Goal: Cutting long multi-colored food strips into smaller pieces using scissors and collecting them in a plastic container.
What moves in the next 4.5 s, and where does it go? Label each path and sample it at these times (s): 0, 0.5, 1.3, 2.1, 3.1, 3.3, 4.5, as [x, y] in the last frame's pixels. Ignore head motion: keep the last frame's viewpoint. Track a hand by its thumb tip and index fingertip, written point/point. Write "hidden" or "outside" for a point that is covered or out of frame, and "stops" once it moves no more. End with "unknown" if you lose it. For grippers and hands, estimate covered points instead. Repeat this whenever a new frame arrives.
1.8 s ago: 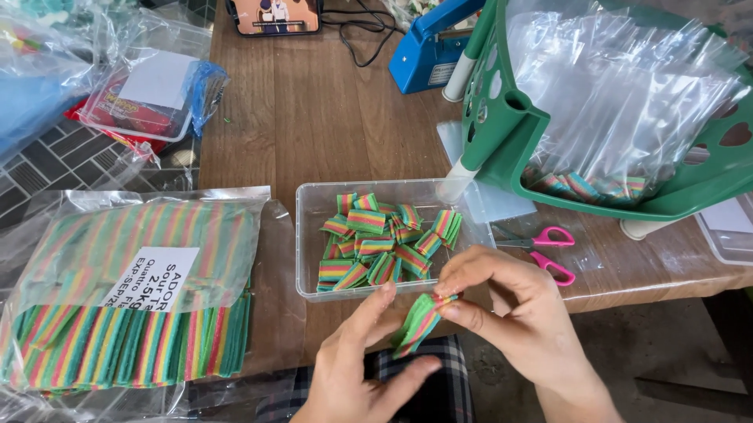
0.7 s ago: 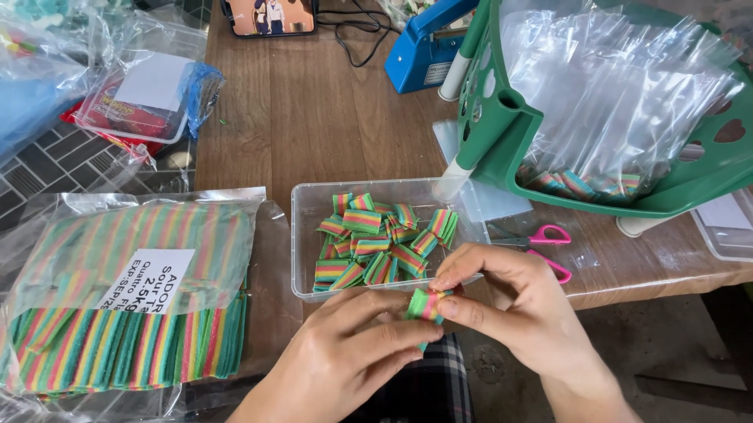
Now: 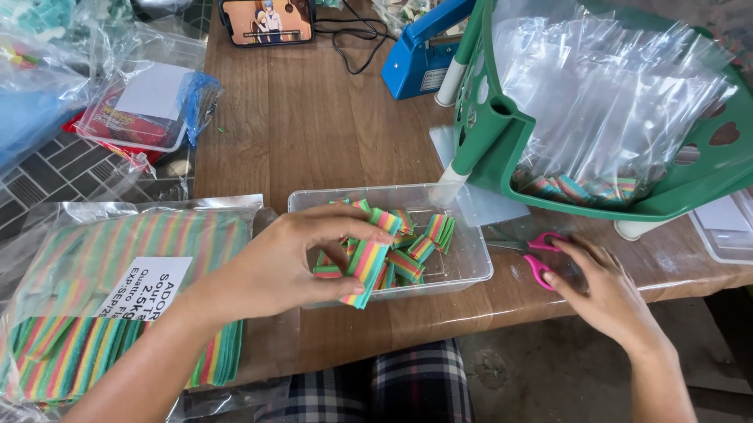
pink-handled scissors: [527, 250] [576, 263] [459, 329] [460, 324] [456, 328] [455, 328] [561, 247]
stack of rainbow candy strips: [369, 258] [389, 251] [427, 298] [431, 294] [430, 302] [431, 306] hidden
left hand: [357, 285]/[391, 247] [370, 267]/[414, 242] [401, 320]/[458, 292] [408, 315]/[463, 282] [409, 323]/[465, 295] [411, 324]/[466, 298] [245, 322]/[264, 260]
right hand: [548, 276]/[550, 238] [566, 292]/[590, 261] [444, 391]/[464, 345] [450, 385]/[477, 341] [448, 395]/[473, 349] [448, 392]/[481, 347] [556, 282]/[579, 253]

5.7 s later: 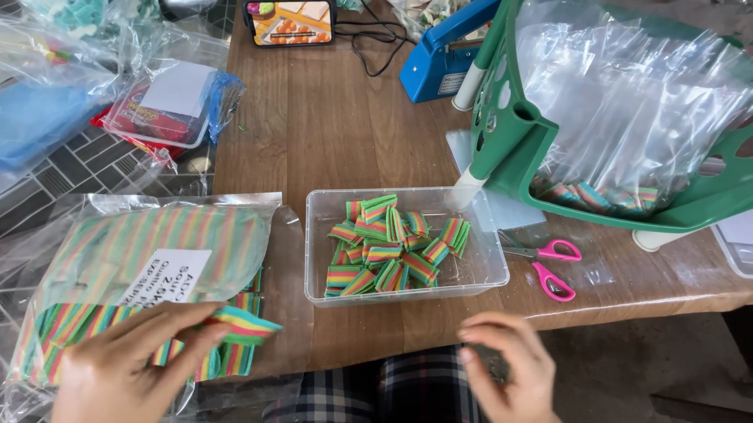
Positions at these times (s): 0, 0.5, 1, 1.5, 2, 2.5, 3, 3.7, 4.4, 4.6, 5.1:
stack of rainbow candy strips: [241, 325] [391, 361] [390, 364] [404, 362] [349, 321] [404, 369] [413, 363] [444, 371] [437, 324] [416, 317] [380, 273]
left hand: [225, 331]/[223, 311] [390, 378]/[383, 354] [373, 346]/[364, 338] [393, 375]/[389, 353] [330, 321]/[332, 311] [385, 366]/[392, 352] [417, 380]/[406, 353] [428, 409]/[407, 382] [431, 366]/[445, 345] [417, 350]/[429, 321] [375, 305]/[388, 265]
right hand: [465, 346]/[463, 333] [395, 366]/[397, 337] [405, 391]/[424, 387] [409, 364]/[415, 330] [446, 416]/[472, 406] [407, 382]/[424, 369] [421, 369]/[420, 332] [463, 364]/[450, 344] [444, 320]/[454, 306] [499, 303]/[488, 267] [563, 293]/[565, 261]

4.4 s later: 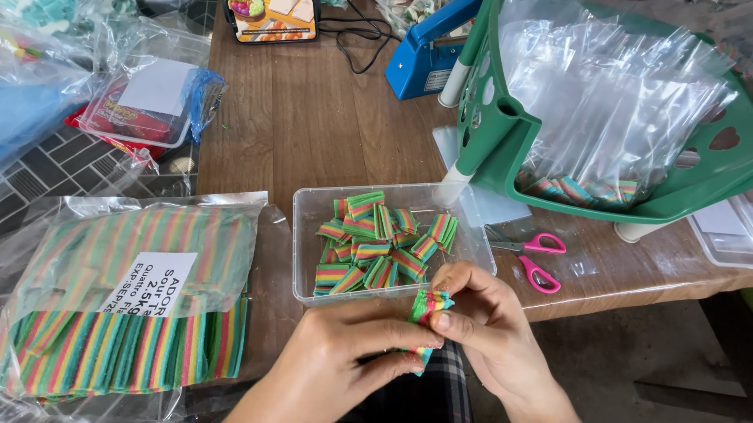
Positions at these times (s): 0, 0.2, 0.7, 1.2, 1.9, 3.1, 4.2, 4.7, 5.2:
pink-handled scissors: [525, 253] [525, 253] [529, 259] [589, 273] [468, 324] [469, 317] [541, 271] [525, 262] [519, 264]
stack of rainbow candy strips: [428, 320] [407, 314] [371, 271] [379, 255] [428, 285] [425, 287] hidden hidden hidden
left hand: [423, 361]/[437, 340] [409, 346]/[420, 317] [366, 303]/[379, 262] [366, 283]/[398, 250] [412, 323]/[442, 286] [411, 320]/[448, 285] [248, 385]/[274, 349] [145, 421]/[148, 357] [158, 402]/[157, 353]
right hand: [435, 315]/[445, 301] [489, 297]/[477, 262] [551, 286]/[551, 254] [572, 320]/[589, 272] [464, 387]/[475, 335] [467, 364]/[517, 342] [552, 298]/[553, 264] [554, 279]/[546, 242] [538, 288]/[539, 268]

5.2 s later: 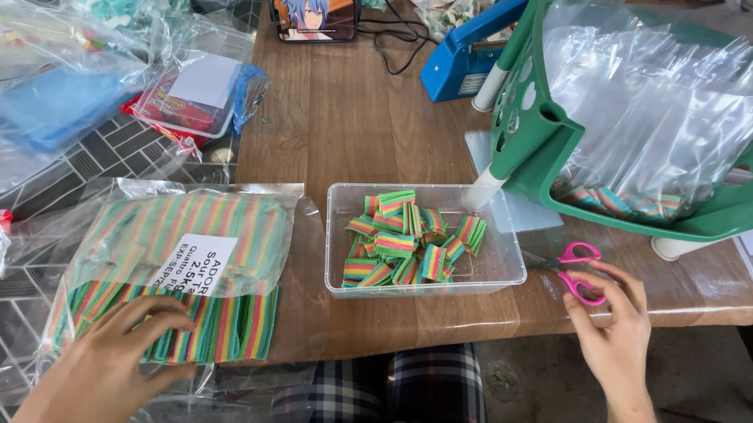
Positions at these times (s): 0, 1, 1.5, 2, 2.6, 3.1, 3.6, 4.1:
stack of rainbow candy strips: hidden [152, 305] [139, 314] [373, 322] [396, 339] [412, 341] [418, 349] [417, 351]
left hand: [191, 374]/[193, 328] [144, 296]/[149, 283] [156, 301]/[157, 280] [356, 330]/[349, 306] [298, 302]/[286, 292] [397, 338]/[394, 323] [399, 351]/[401, 339] [401, 353]/[400, 346]
right hand: [568, 296]/[571, 276] [550, 313]/[547, 294] [413, 336]/[405, 306] [388, 329]/[387, 306] [476, 382]/[465, 376] [426, 357]/[436, 333] [430, 356]/[439, 340] [427, 354]/[437, 334]

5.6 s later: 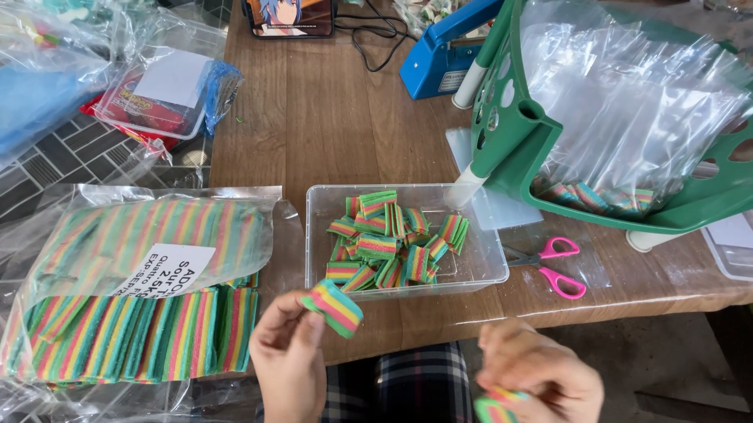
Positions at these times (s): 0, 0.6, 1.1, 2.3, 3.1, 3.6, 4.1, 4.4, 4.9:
pink-handled scissors: [542, 262] [542, 262] [542, 262] [542, 262] [542, 262] [542, 262] [542, 262] [542, 262] [554, 272]
stack of rainbow candy strips: [334, 308] [396, 357] [398, 360] [413, 353] [426, 352] [440, 345] [438, 330] [393, 303] [389, 312]
left hand: [318, 314]/[317, 300] [394, 364]/[383, 352] [395, 357]/[383, 359] [415, 364]/[399, 343] [422, 394]/[401, 358] [428, 372]/[410, 324] [437, 359]/[455, 337] [394, 334]/[411, 290] [367, 332]/[410, 269]
right hand: [494, 399]/[501, 388] [403, 371]/[413, 355] [399, 363]/[414, 354] [420, 350]/[409, 334] [449, 339]/[455, 334] [473, 344]/[475, 334] [452, 314]/[451, 303] [545, 270]/[550, 243] [567, 293]/[563, 248]

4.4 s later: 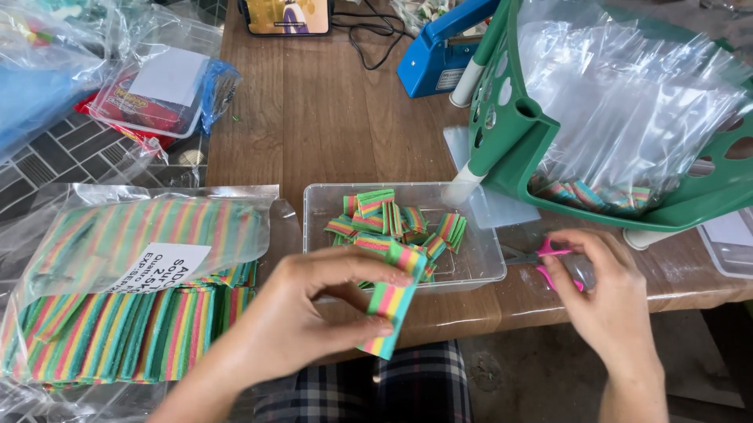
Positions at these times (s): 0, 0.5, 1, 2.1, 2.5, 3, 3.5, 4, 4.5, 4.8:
pink-handled scissors: [541, 258] [553, 269] [568, 279] [468, 334] [470, 334] [470, 330] [467, 333] [462, 333] [462, 339] [498, 347]
stack of rainbow candy strips: [392, 300] [388, 308] [390, 287] [427, 303] [429, 299] [427, 295] [427, 300] [429, 301] [421, 305] [436, 282]
left hand: [393, 330]/[410, 286] [367, 328]/[409, 265] [376, 311]/[411, 253] [411, 330]/[460, 298] [410, 325]/[462, 295] [407, 319]/[458, 290] [406, 326]/[459, 295] [413, 324]/[463, 300] [404, 329]/[461, 302] [419, 303]/[469, 271]
right hand: [544, 266]/[549, 240] [565, 290]/[561, 245] [572, 298]/[585, 275] [469, 396]/[430, 302] [474, 398]/[432, 308] [474, 395]/[432, 322] [474, 399]/[427, 318] [467, 399]/[455, 343] [449, 385]/[488, 369] [481, 389]/[484, 351]

